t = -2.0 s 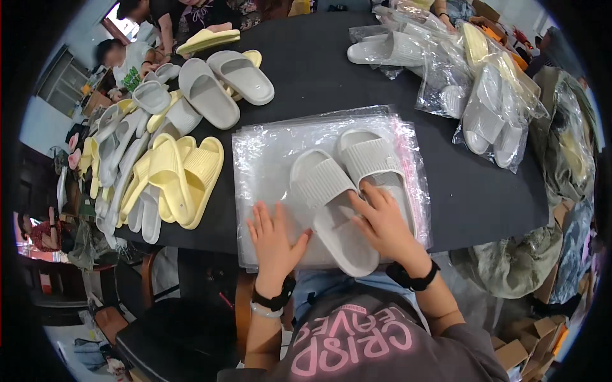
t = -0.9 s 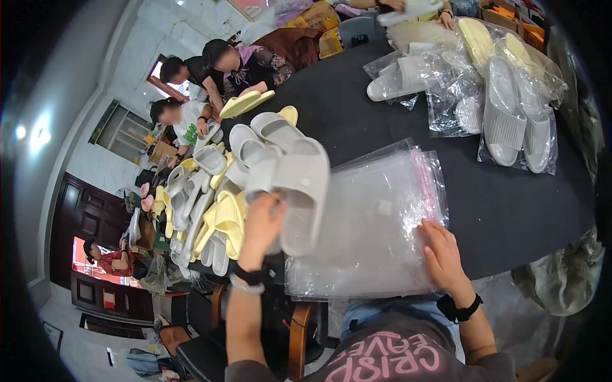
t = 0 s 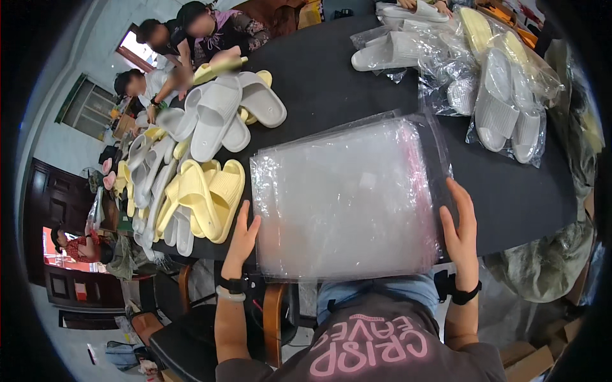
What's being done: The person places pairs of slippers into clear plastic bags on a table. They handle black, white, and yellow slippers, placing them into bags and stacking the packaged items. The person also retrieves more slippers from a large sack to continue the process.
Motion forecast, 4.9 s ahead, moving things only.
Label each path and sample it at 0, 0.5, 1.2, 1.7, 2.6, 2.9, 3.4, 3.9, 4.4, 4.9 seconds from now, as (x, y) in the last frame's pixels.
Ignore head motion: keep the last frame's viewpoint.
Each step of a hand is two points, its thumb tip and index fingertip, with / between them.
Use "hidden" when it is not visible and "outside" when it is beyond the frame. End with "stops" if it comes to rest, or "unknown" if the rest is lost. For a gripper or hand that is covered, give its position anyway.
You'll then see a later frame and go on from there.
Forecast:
pair of gray slippers: (508, 105) (508, 105) (508, 105) (512, 154) (324, 208) (347, 198) (360, 198) (351, 205) (345, 208) (343, 204)
clear plastic bag: (508, 109) (508, 109) (508, 109) (512, 154) (332, 209) (354, 205) (370, 206) (373, 209) (357, 213) (351, 209)
left hand: (257, 216)/(246, 202) (278, 217)/(257, 196) (311, 241)/(296, 213) (319, 242)/(307, 212) (350, 259)/(347, 235) (332, 252)/(331, 238) (272, 254)/(273, 251) (265, 242)/(260, 243) (285, 233)/(281, 213) (296, 220)/(295, 202)
right hand: (443, 210)/(450, 183) (416, 230)/(430, 194) (506, 141)/(517, 117) (532, 144)/(532, 134) (400, 217)/(399, 188) (428, 249)/(424, 239) (473, 237)/(450, 206) (458, 155)/(466, 103) (413, 220)/(407, 201) (346, 224)/(329, 215)

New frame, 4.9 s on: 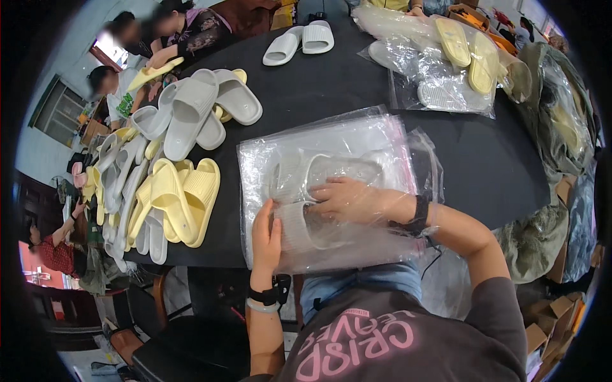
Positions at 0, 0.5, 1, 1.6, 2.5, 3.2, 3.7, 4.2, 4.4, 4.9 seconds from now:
pair of gray slippers: (323, 199) (439, 187) (315, 237) (381, 196) (346, 200) (346, 200) (346, 200) (338, 200) (269, 160) (151, 98)
clear plastic bag: (339, 199) (340, 195) (361, 166) (361, 166) (338, 191) (324, 197) (329, 190) stops
left hand: (275, 219)/(272, 201) (290, 223)/(267, 202) (301, 244)/(281, 218) (313, 237)/(285, 208) (252, 179)/(239, 161) (254, 209)/(233, 191) (282, 230)/(273, 200) (342, 213)/(334, 195) (268, 173)/(258, 164) (160, 113)/(149, 101)
right hand: (327, 219)/(309, 211) (451, 201)/(446, 190) (346, 295)/(327, 273) (386, 209)/(378, 187) (431, 207)/(433, 187) (387, 201)/(389, 175) (404, 215)/(401, 188) (400, 215)/(395, 198) stops

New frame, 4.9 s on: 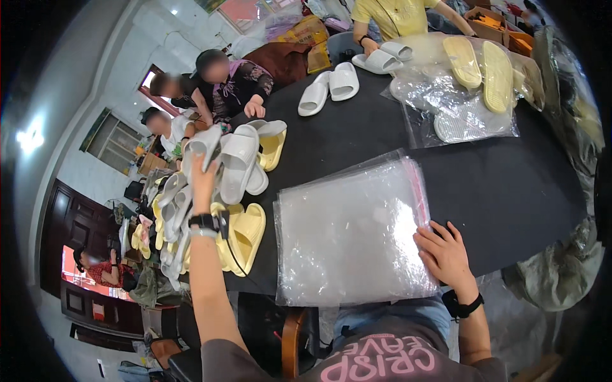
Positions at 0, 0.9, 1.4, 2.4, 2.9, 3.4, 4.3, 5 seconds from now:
pair of gray slippers: (467, 117) (467, 117) (463, 110) (400, 118) (357, 237) (350, 247) (349, 247) (356, 241)
clear plastic bag: (459, 116) (459, 116) (459, 112) (396, 131) (363, 237) (359, 246) (349, 247) (352, 242)
left hand: (213, 164)/(203, 153) (340, 273)/(330, 250) (359, 269)/(344, 245) (368, 273)/(346, 243) (363, 283)/(355, 261) (301, 288)/(294, 268) (312, 268)/(300, 250) (319, 265)/(303, 249)
right hand: (424, 253)/(418, 238) (410, 250)/(424, 220) (469, 144)/(458, 122) (478, 128)/(457, 128) (390, 263)/(377, 262) (408, 287)/(383, 290) (428, 250)/(436, 239) (373, 256)/(362, 249)

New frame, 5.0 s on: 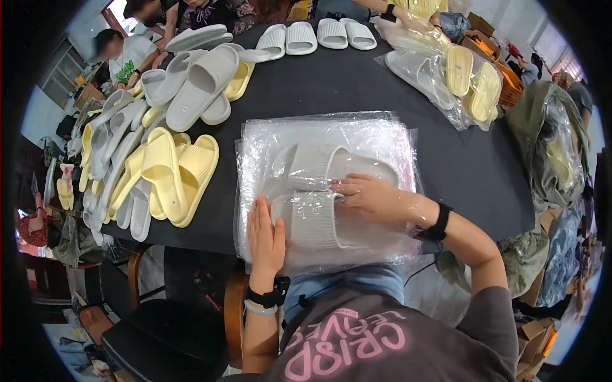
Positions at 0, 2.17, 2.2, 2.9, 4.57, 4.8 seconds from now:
pair of gray slippers: (330, 196) (341, 176) (341, 176) (276, 127) (179, 81) (179, 81)
clear plastic bag: (330, 196) (344, 184) stops
left hand: (281, 220)/(260, 199) (282, 240)/(283, 210) (283, 237)/(285, 206) (275, 141)/(268, 125) (286, 232)/(273, 199) (308, 233)/(290, 203)
right hand: (350, 214)/(337, 205) (375, 240)/(382, 211) (375, 241)/(382, 212) (372, 241)/(380, 210) (455, 150)/(467, 130) (468, 120)/(482, 123)

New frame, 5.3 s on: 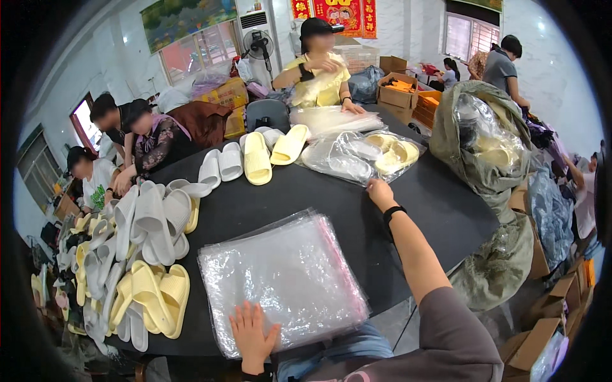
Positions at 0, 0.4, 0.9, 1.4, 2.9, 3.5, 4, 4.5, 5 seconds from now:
bagged pair of gray slippers: (339, 159) (359, 190) (377, 225) (384, 184) (280, 291) (283, 283) stops
left hand: (277, 326)/(255, 306) (278, 327)/(256, 306) (275, 327)/(253, 306) (278, 327)/(256, 306) (226, 340)/(210, 324) (291, 327)/(288, 305) (349, 351)/(358, 331) (384, 363)/(400, 346) (384, 359)/(395, 338)
right hand: (366, 189)/(368, 186) (397, 219)/(398, 218) (417, 240)/(406, 236) (440, 154)/(414, 133) (379, 288)/(364, 282) (392, 351)/(393, 343) outside outside outside

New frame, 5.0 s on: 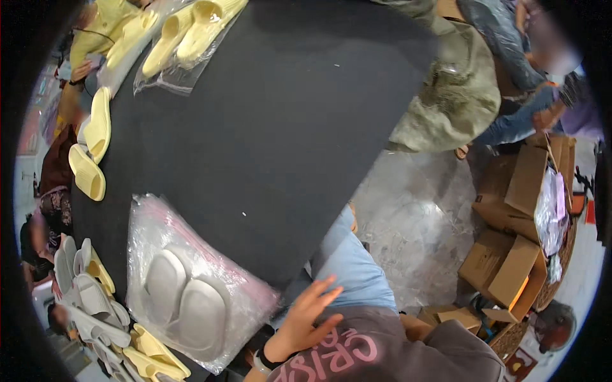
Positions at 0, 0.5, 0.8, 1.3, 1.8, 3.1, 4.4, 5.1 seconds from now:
bagged pair of yellow slippers: hidden hidden hidden outside outside outside (220, 56) (220, 56)
bagged pair of yellow slippers: hidden hidden hidden outside outside outside (224, 120) (212, 107)
left hand: (339, 320)/(340, 290) (330, 331)/(341, 294) (336, 361)/(351, 301) (188, 227)/(204, 104) (124, 196)/(125, 164) unknown
right hand: (390, 311)/(387, 310) (405, 309)/(402, 309) (410, 298)/(406, 299) (444, 163)/(441, 152) outside outside outside unknown

